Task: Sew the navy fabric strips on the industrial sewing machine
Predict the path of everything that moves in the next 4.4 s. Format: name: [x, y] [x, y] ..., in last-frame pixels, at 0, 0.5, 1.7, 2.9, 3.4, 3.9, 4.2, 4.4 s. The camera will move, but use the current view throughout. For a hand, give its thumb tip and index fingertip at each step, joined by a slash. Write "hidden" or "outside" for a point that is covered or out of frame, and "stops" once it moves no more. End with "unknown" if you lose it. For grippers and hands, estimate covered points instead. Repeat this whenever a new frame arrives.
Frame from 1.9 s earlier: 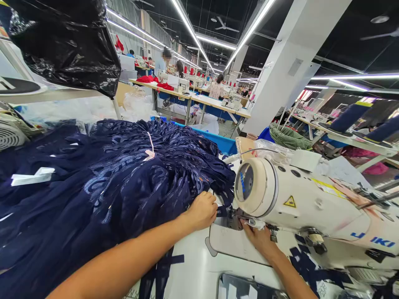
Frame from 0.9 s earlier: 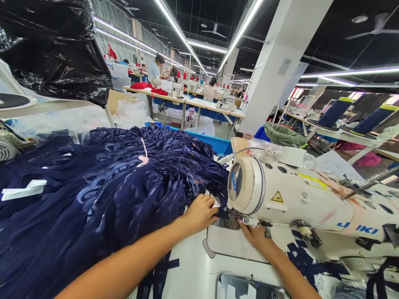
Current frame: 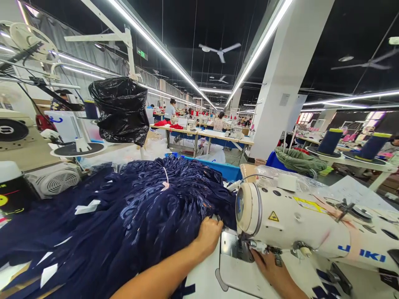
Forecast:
navy fabric strip: [223, 226] [225, 241] [227, 245] [225, 244] [226, 244] [226, 242] [225, 239] [224, 238]
small metal thread cutter: hidden hidden hidden [232, 253] [231, 250] [230, 255] [239, 266] [239, 267]
left hand: [216, 226]/[219, 231] [221, 247]/[224, 249] [219, 247]/[230, 248] [217, 248]/[222, 249] [218, 249]/[222, 250] [223, 246]/[224, 248] [223, 242]/[223, 244] [223, 241]/[222, 243]
right hand: [257, 256]/[252, 252] [255, 244]/[251, 244] unknown

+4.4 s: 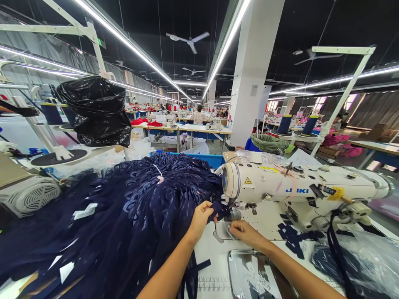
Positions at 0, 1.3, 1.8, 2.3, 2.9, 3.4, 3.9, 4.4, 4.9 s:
navy fabric strip: [216, 208] [223, 237] [223, 237] [223, 237] [223, 243] [227, 224] stops
small metal thread cutter: [229, 225] [240, 219] [240, 219] [240, 219] [239, 218] [233, 222] [229, 221] stops
right hand: [226, 228]/[238, 234] [242, 217]/[240, 226] [242, 217]/[241, 226] [241, 218]/[241, 227] [241, 217]/[242, 226] [235, 226]/[243, 234] [231, 220]/[231, 224] [232, 224]/[227, 221] [232, 226]/[227, 221]

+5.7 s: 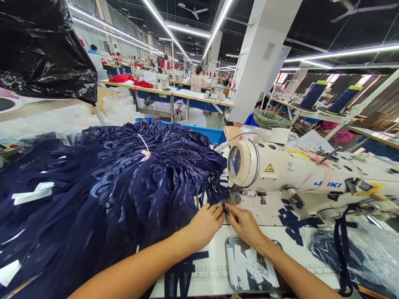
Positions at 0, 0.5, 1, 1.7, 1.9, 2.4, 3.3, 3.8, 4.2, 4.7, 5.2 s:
navy fabric strip: [225, 208] [225, 209] [225, 209] [225, 209] [225, 208] [225, 209] [220, 221] [213, 218] [214, 220] [216, 219] [211, 216]
small metal thread cutter: [228, 212] [231, 213] [247, 206] [230, 214] [230, 213] [231, 215] [255, 216] stops
left hand: [219, 222]/[223, 217] [220, 222]/[223, 216] [218, 221]/[223, 217] [218, 222]/[222, 218] [218, 221]/[222, 217] [217, 220]/[223, 217] [218, 218]/[214, 222] [212, 214]/[206, 223] [212, 214]/[205, 228] [210, 215]/[207, 228] [207, 209]/[205, 221]
right hand: [231, 215]/[222, 206] [234, 219]/[224, 212] [246, 209]/[240, 205] [231, 217]/[224, 209] [232, 217]/[225, 208] [236, 220]/[226, 211] [222, 220]/[221, 219] [215, 217]/[218, 221] [215, 222]/[216, 224] [216, 223]/[215, 225] [221, 219]/[216, 218]

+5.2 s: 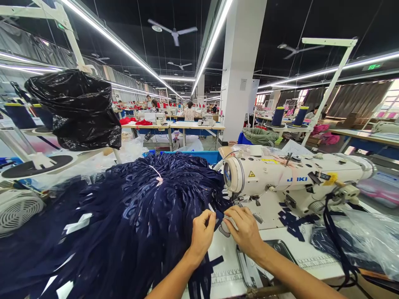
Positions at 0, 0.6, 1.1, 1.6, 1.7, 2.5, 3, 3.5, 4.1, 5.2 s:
right hand: [227, 219]/[223, 219] [224, 221]/[229, 228] [225, 221]/[226, 229] [223, 219]/[220, 227] [223, 219]/[222, 229] [228, 218]/[231, 225] [224, 223]/[225, 231] [215, 280]/[223, 295] [224, 219]/[223, 223] [219, 257]/[224, 271]

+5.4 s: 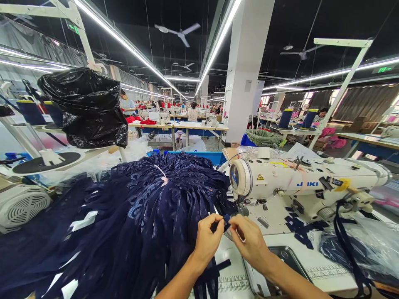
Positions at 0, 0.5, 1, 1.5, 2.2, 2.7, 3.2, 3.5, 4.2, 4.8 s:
navy fabric strip: [226, 221] [231, 228] [233, 239] [245, 238] [242, 233] [242, 233] [244, 220] [242, 216] stops
left hand: [222, 221]/[226, 227] [227, 229]/[232, 233] [227, 245]/[232, 243] [241, 241]/[245, 240] [231, 215]/[235, 206] [233, 233]/[238, 229] [237, 224]/[236, 225] [238, 222]/[237, 222] [241, 228]/[244, 223] [235, 223]/[240, 216]
right hand: [233, 230]/[231, 235] [229, 268]/[233, 281] [262, 231]/[258, 234] [267, 214]/[269, 222] [272, 213]/[272, 219] [272, 213]/[276, 224] [261, 218]/[255, 221] [249, 218]/[244, 221] stops

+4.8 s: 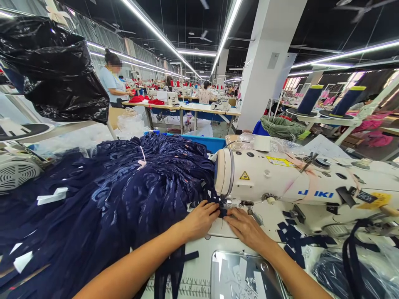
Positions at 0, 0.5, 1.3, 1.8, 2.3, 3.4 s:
left hand: [213, 221]/[221, 214] [212, 217]/[220, 212] [211, 215]/[219, 207] [212, 208]/[218, 204] [212, 208]/[216, 200] [215, 200]/[217, 203]
right hand: [231, 222]/[223, 221] [230, 219]/[222, 216] [229, 220]/[222, 212] [229, 206]/[224, 205] unknown

